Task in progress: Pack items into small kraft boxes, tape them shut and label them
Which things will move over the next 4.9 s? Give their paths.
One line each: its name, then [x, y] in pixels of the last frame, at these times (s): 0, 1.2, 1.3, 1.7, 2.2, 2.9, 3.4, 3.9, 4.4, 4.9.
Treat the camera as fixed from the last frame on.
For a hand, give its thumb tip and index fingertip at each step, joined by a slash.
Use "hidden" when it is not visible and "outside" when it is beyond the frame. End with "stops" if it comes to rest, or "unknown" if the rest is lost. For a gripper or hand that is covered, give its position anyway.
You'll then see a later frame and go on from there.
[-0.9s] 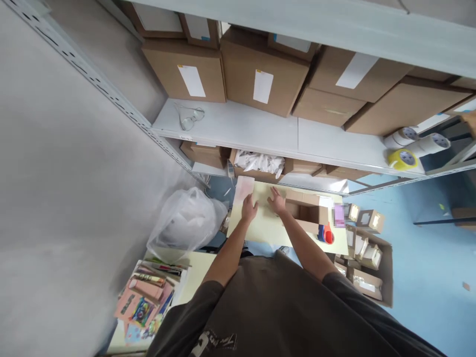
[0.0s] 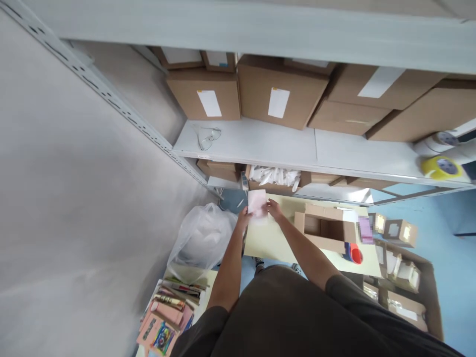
small kraft box: [324, 229] [322, 223] [321, 222] [323, 221] [315, 215] [313, 219] [311, 223] [304, 219] [304, 221] [304, 224]
pale pink wrapped packet: [257, 203] [309, 221] [310, 218] [308, 215] [308, 215] [308, 215] hidden hidden hidden hidden
orange and blue tape dispenser: [353, 253] [353, 253] [353, 253] [353, 253] [353, 253] [353, 253] [353, 253] [353, 253] [356, 245] [364, 242]
left hand: [256, 210]/[254, 205] [320, 227]/[312, 221] [311, 227]/[301, 218] [314, 229]/[307, 218] [306, 230]/[304, 226] [305, 223]/[297, 203] [307, 220]/[305, 217] [298, 212]/[295, 211] unknown

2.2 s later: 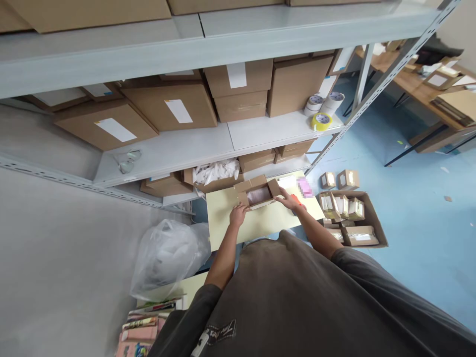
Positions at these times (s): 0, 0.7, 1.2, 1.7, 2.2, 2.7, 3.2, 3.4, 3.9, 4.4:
small kraft box: [257, 193] [260, 198] [260, 202] [257, 201] [257, 203] [258, 205] [259, 206] stops
orange and blue tape dispenser: [295, 201] [295, 201] [295, 201] [295, 201] [296, 204] [297, 200] [265, 200] [265, 201] [266, 202] [264, 197]
left hand: [251, 208]/[250, 206] [250, 203]/[241, 190] [250, 200]/[250, 199] [245, 197]/[244, 197] unknown
right hand: [275, 198]/[277, 190] [271, 200]/[273, 190] [272, 202]/[272, 194] [285, 197]/[288, 188] [294, 212]/[293, 210] [298, 205]/[296, 206] [265, 202]/[272, 203] [265, 203]/[273, 203] [268, 206]/[273, 205] [267, 203]/[272, 199]

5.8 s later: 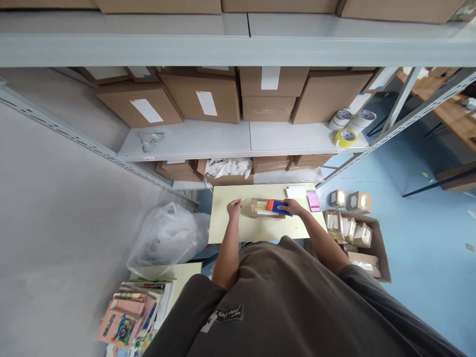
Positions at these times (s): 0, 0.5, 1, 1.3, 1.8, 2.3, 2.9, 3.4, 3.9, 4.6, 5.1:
small kraft box: [266, 209] [266, 209] [266, 209] [270, 209] [280, 209] [264, 204] [262, 209] [278, 207] [259, 205] [280, 210] [265, 204]
orange and blue tape dispenser: [277, 206] [275, 208] [274, 206] [277, 208] [311, 210] [288, 204] [299, 209] [308, 214] [260, 201] [310, 215] [283, 201]
left hand: [242, 199]/[243, 203] [249, 204]/[248, 206] [248, 203]/[249, 203] [260, 202]/[255, 200] [268, 201]/[264, 199] [251, 199]/[248, 198] [256, 195]/[254, 194] [270, 195]/[269, 194] [244, 192]/[246, 193] [266, 203]/[266, 205] [247, 200]/[247, 202]
right hand: [276, 208]/[282, 207] [274, 208]/[281, 209] [271, 207]/[279, 206] [273, 205]/[282, 207] [308, 208]/[318, 212] [286, 203]/[296, 206] unknown

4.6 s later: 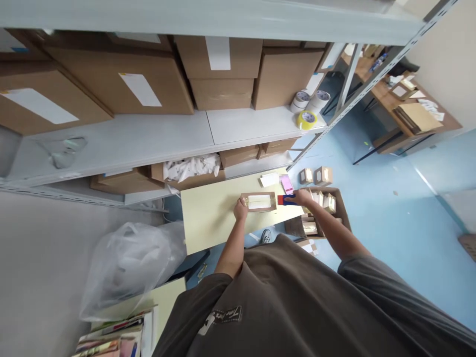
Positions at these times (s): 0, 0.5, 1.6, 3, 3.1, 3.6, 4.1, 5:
small kraft box: [259, 202] [242, 199] [240, 200] [247, 193] [246, 195] stops
orange and blue tape dispenser: [287, 200] [260, 194] [270, 197] [274, 203] stops
left hand: [243, 199]/[244, 200] [223, 200]/[224, 201] [231, 195]/[229, 192] [245, 204]/[237, 198] [244, 206]/[237, 201] [250, 195]/[248, 187] [264, 182]/[261, 180] [264, 174]/[264, 177]
right hand: [284, 199]/[293, 199] [259, 192]/[269, 194] [267, 197]/[277, 196] [250, 211]/[253, 205] [251, 213]/[253, 205] [270, 198]/[271, 185] [275, 191]/[272, 182] [278, 179]/[278, 178]

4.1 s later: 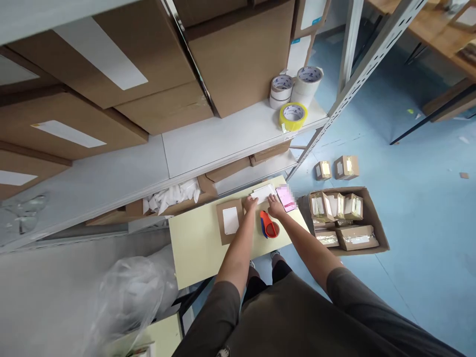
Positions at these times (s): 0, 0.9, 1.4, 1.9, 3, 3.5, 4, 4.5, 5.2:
white shipping label: [263, 194] [258, 197] [264, 202] [245, 208] [226, 229] [210, 233] [202, 248] [200, 233] [197, 230]
folded strip of white labels: [265, 194] [260, 197] [268, 199] [269, 196] [257, 209] [261, 203] [262, 198] stops
left hand: [257, 198]/[255, 196] [248, 198]/[249, 200] [267, 202]/[261, 197] [243, 207]/[241, 207] [213, 231]/[210, 231] [207, 235]/[205, 234] [192, 250]/[193, 238] [200, 247]/[195, 237] [202, 243]/[203, 242]
right hand: [270, 209]/[267, 196] [268, 200]/[269, 197] [266, 205]/[275, 206] [274, 197]/[279, 192] [251, 219]/[258, 216] [227, 228]/[226, 218] [205, 241]/[211, 242] [210, 246]/[216, 239] [216, 250]/[218, 247]

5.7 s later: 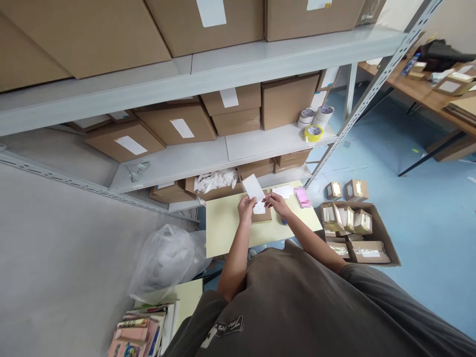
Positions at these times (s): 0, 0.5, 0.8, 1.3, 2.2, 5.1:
small kraft box: [260, 211] [260, 211] [260, 211] [260, 211] [260, 211] [330, 209]
white shipping label: [254, 188] [272, 202] [249, 195] [202, 205] [219, 200] hidden
white label backing paper: hidden hidden [274, 196] [220, 189] hidden hidden
left hand: [256, 197]/[250, 196] [272, 200]/[269, 200] [239, 192]/[240, 195] [193, 206]/[197, 207] [226, 207]/[227, 207] [322, 212]/[320, 200]
right hand: [266, 198]/[265, 200] [279, 200]/[279, 203] [285, 195]/[286, 197] [218, 187]/[224, 190] [228, 203]/[229, 207] unknown

